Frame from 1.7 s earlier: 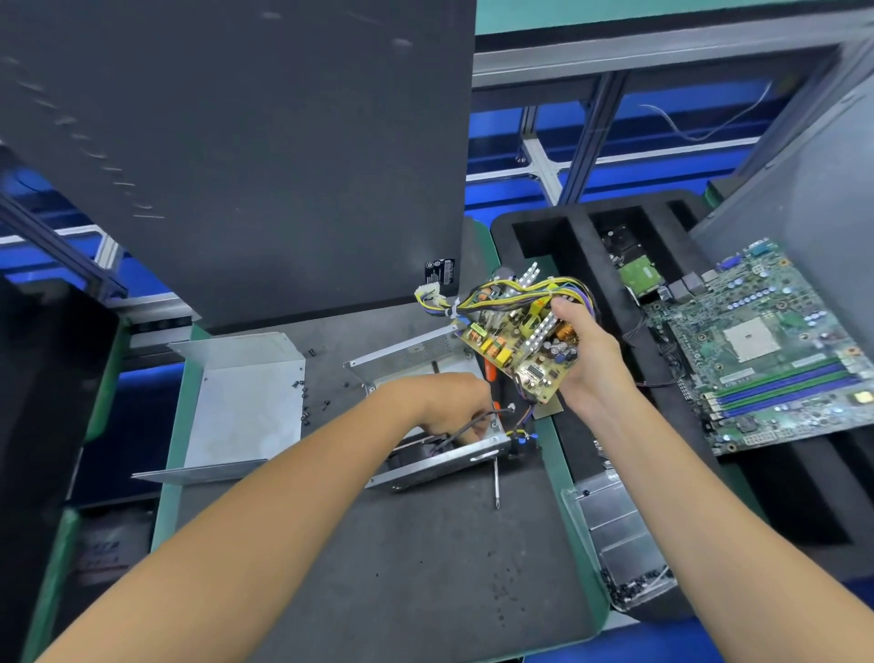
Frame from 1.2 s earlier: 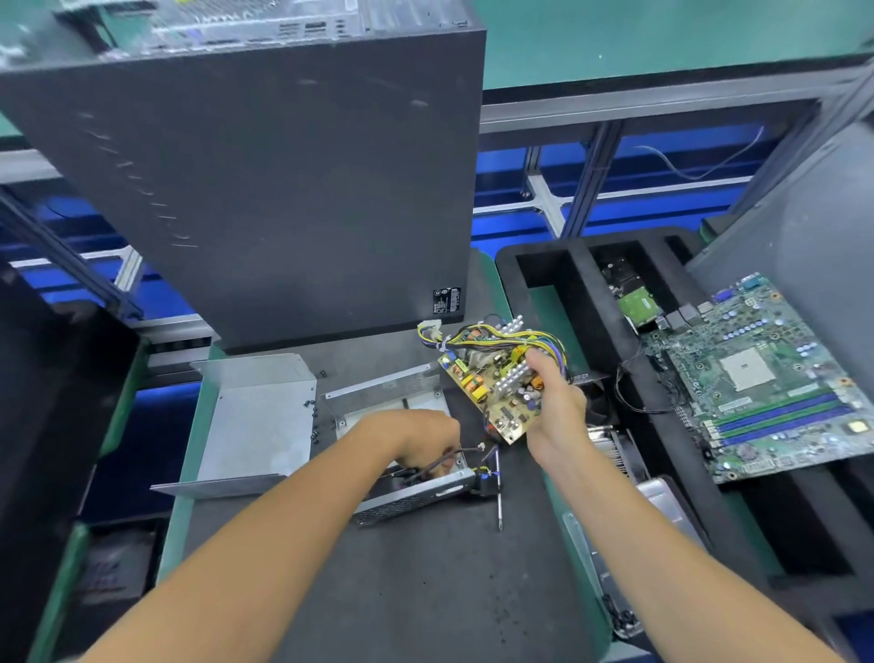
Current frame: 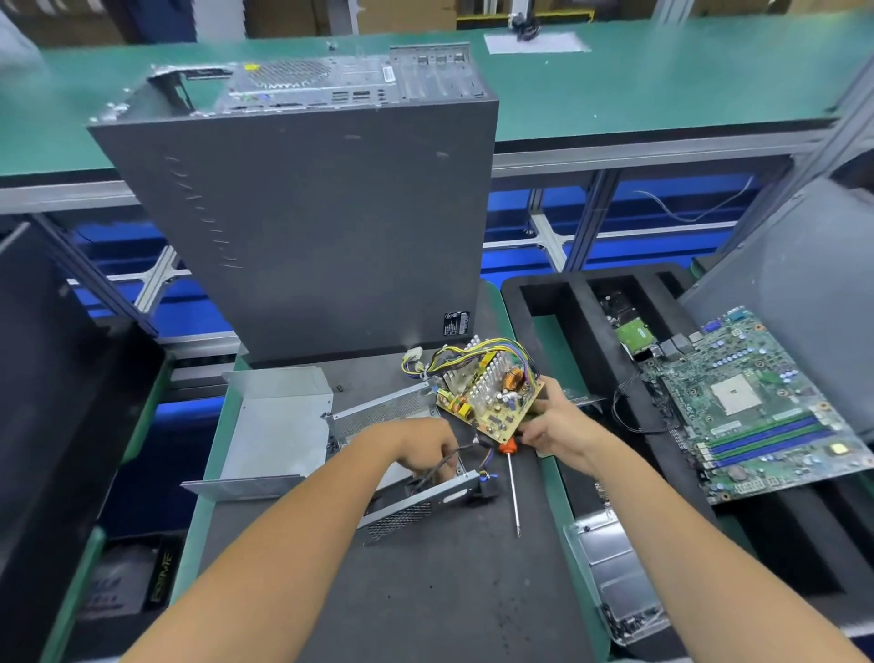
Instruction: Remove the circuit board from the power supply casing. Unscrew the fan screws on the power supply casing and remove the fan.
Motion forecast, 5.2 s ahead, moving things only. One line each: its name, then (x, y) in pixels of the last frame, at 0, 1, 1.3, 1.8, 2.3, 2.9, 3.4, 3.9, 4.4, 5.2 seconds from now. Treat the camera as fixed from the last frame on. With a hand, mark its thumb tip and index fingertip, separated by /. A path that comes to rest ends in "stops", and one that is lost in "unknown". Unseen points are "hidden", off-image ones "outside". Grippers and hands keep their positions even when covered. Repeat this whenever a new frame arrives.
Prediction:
yellow power supply circuit board with wires: (489, 391) (506, 395) (502, 401) (425, 372) stops
orange and black screwdriver: (509, 458) (554, 453) (597, 417) (475, 387) (362, 445) (379, 410) (365, 427) (363, 435) (352, 436) (347, 446)
metal power supply casing with fan grille: (410, 458) (437, 459) (437, 459) (437, 459) (410, 462) stops
left hand: (440, 463)/(446, 471) (496, 360)/(500, 348) (498, 361)/(501, 354) (504, 330)/(502, 331) (409, 460)/(417, 466) (421, 455)/(432, 460) (427, 455)/(439, 460) (412, 462)/(417, 468) stops
right hand: (528, 439)/(518, 387) (514, 439)/(525, 427) (587, 411)/(597, 403) (489, 368)/(506, 353) (428, 428)/(439, 412) (444, 432)/(445, 411) (432, 444)/(435, 423) (434, 443)/(439, 424) (436, 446)/(437, 426) (413, 451)/(427, 434)

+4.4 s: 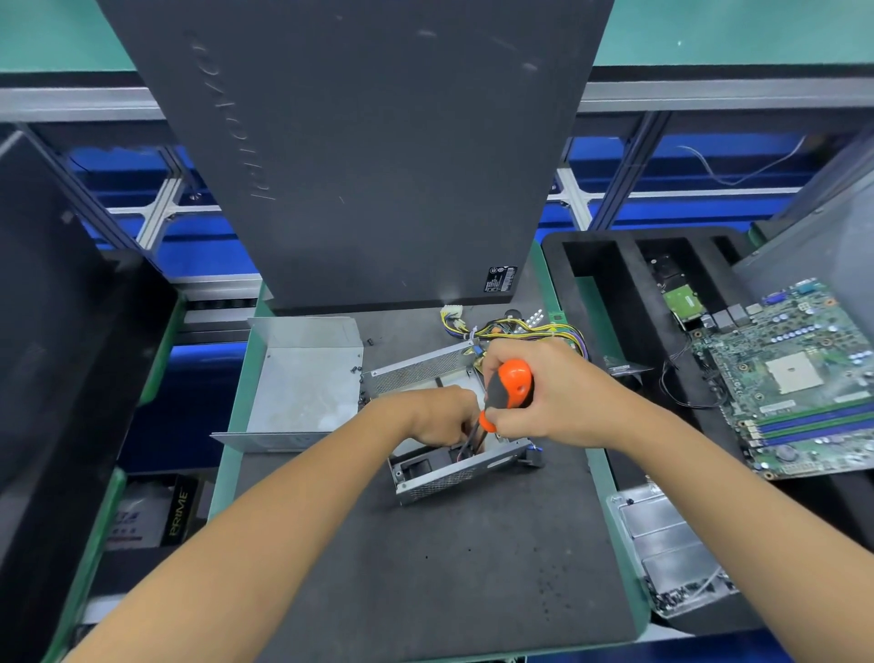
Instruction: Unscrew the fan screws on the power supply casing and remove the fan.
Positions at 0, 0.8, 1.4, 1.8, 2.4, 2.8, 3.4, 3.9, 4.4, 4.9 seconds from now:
orange and black screwdriver: (492, 416) (480, 422) (487, 411) (472, 411) (487, 404) (490, 407) (493, 406) (495, 414) (503, 405) (501, 408)
left hand: (447, 425)/(453, 433) (452, 424)/(461, 429) (456, 436)/(459, 438) (463, 438)/(473, 434) (460, 436)/(469, 443) (460, 437)/(478, 445) (463, 439)/(479, 445) (457, 438)/(475, 445) stops
right hand: (495, 414)/(499, 393) (471, 418)/(486, 400) (480, 403)/(488, 385) (465, 414)/(467, 397) (482, 407)/(482, 392) (486, 411)/(486, 393) (491, 409)/(488, 395) (483, 415)/(495, 398) (499, 403)/(509, 387) (496, 408)/(506, 391)

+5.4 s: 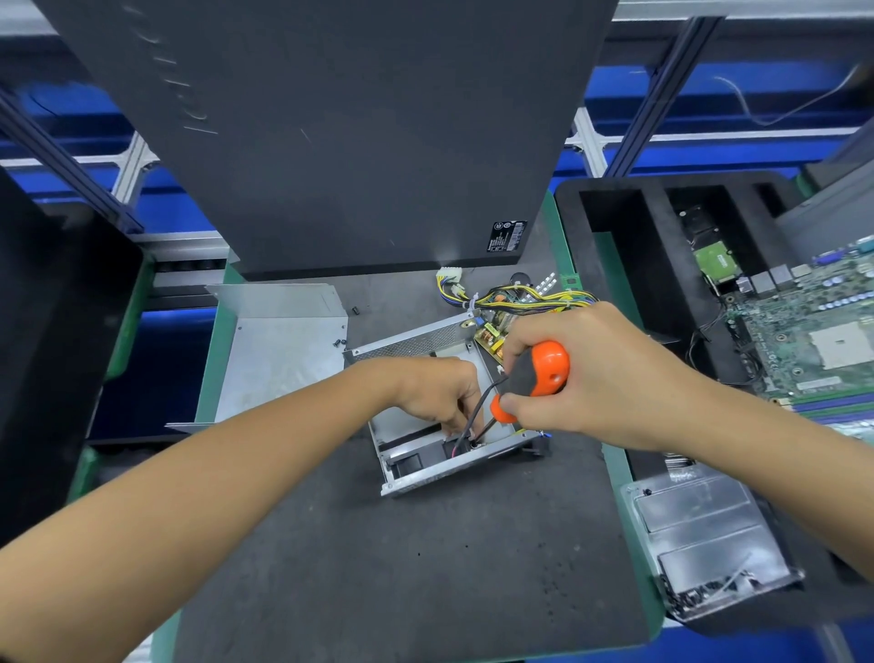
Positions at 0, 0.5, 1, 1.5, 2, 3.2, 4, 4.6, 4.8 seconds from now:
orange and black screwdriver: (508, 405) (506, 408) (504, 406) (492, 409) (502, 423) (505, 425) (515, 428) (510, 437) (521, 432)
left hand: (454, 422)/(473, 434) (458, 422)/(474, 436) (459, 425)/(473, 433) (460, 424)/(473, 430) (455, 415)/(473, 435) (448, 405)/(467, 427) stops
right hand: (502, 403)/(512, 383) (493, 392)/(523, 383) (501, 404)/(509, 386) (465, 364)/(512, 376) (516, 412)/(507, 405) (505, 381)/(522, 380) (513, 377)/(520, 376) (551, 412)/(497, 416) (509, 391)/(528, 385)

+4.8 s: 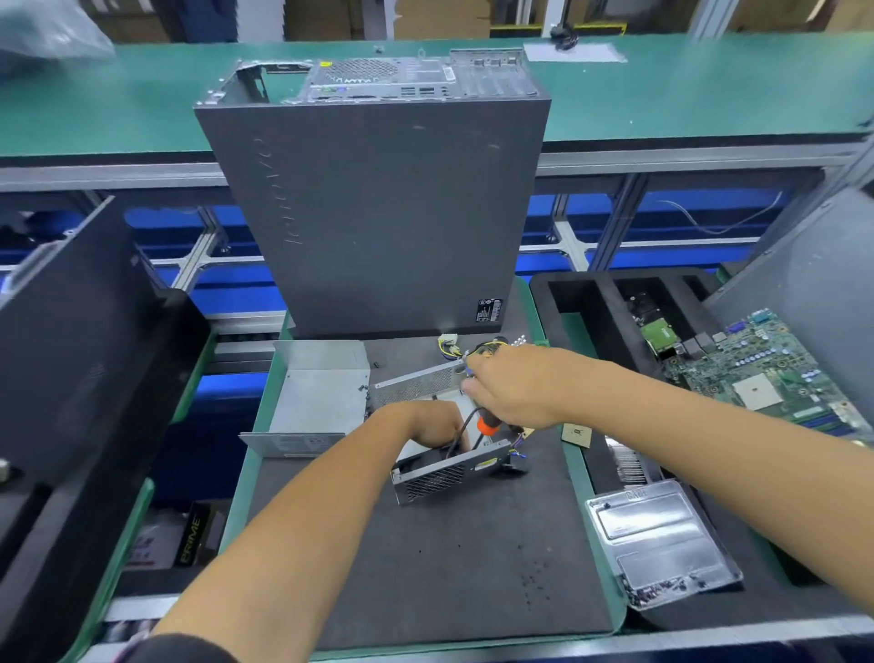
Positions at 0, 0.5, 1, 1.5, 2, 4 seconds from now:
orange and black screwdriver: (488, 424) (485, 422) (478, 425) (493, 428) (489, 420) (506, 411)
left hand: (438, 430)/(458, 453) (444, 429)/(458, 448) (466, 432)/(462, 437) (464, 442)/(464, 434) (455, 429)/(455, 430) (465, 441)/(476, 440)
right hand: (479, 395)/(492, 393) (458, 399)/(491, 390) (495, 415)/(478, 404) (516, 419)/(492, 408) (517, 413)/(493, 398) (499, 385)/(497, 382)

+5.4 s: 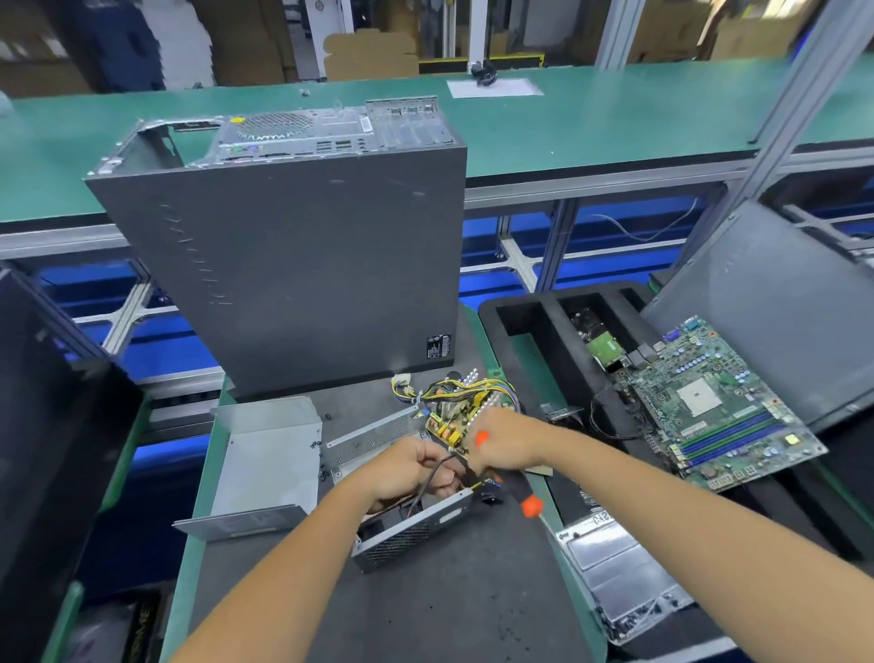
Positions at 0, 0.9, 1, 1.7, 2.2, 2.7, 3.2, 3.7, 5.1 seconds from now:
yellow power supply circuit board with wires: (462, 413) (462, 413) (462, 413) (462, 413) (462, 413) (462, 413) (456, 411) (497, 409) (485, 359)
orange and black screwdriver: (527, 502) (484, 498) (487, 496) (418, 436) (469, 432) (486, 467) (500, 516) (522, 534) (555, 530)
left hand: (452, 479)/(459, 477) (426, 470)/(435, 446) (428, 472)/(439, 447) (353, 404)/(354, 394) (305, 437)/(309, 434) (314, 438)/(320, 442) (434, 405)/(442, 379) (465, 441)/(523, 381) (481, 384)/(510, 325)
right hand: (482, 467)/(485, 472) (453, 450)/(449, 455) (455, 449)/(455, 457) (368, 397)/(375, 398) (409, 390)/(430, 383) (436, 424)/(458, 415) (445, 456)/(469, 461) (472, 469)/(497, 477) (525, 474)/(539, 467)

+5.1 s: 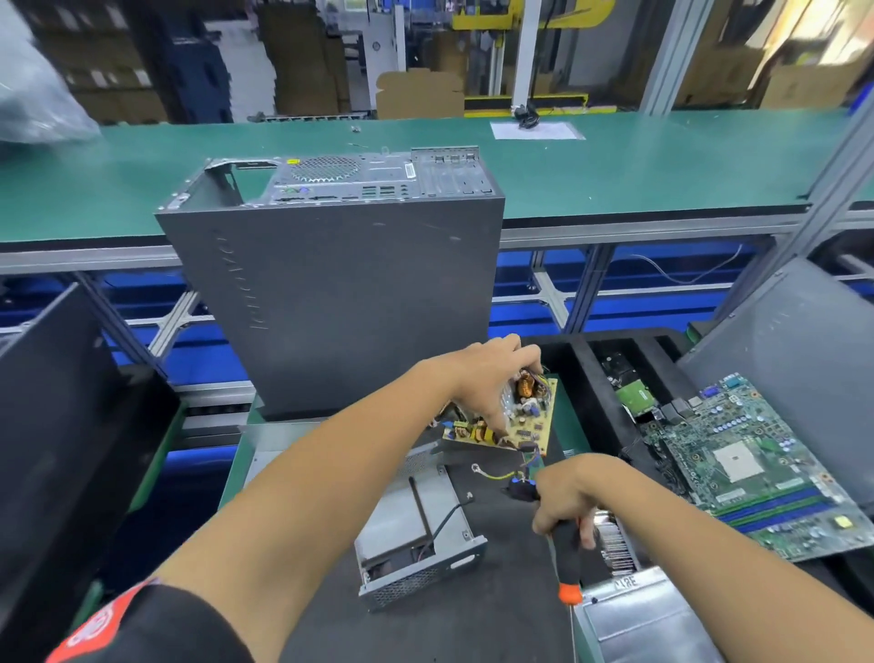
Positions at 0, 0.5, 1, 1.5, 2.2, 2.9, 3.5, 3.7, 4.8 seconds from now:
yellow power supply circuit board with wires: (505, 410) (394, 395) (264, 466) (265, 502) (289, 500) (284, 491) stops
orange and black screwdriver: (569, 593) (516, 537) (488, 524) (498, 537) (488, 527) stops
left hand: (500, 429)/(534, 370) (392, 417)/(422, 341) (250, 486)/(292, 415) (261, 523)/(301, 452) (285, 516)/(321, 450) (414, 549)/(410, 548) (414, 539)/(414, 541) (410, 539)/(407, 547) (411, 538)/(400, 557)
right hand: (540, 528)/(555, 523) (481, 483)/(498, 481) (455, 475)/(466, 477) (457, 487)/(469, 489) (454, 479)/(453, 469) (441, 466)/(455, 467) (444, 571)/(446, 553) (447, 562)/(450, 552) (452, 563)/(465, 550)

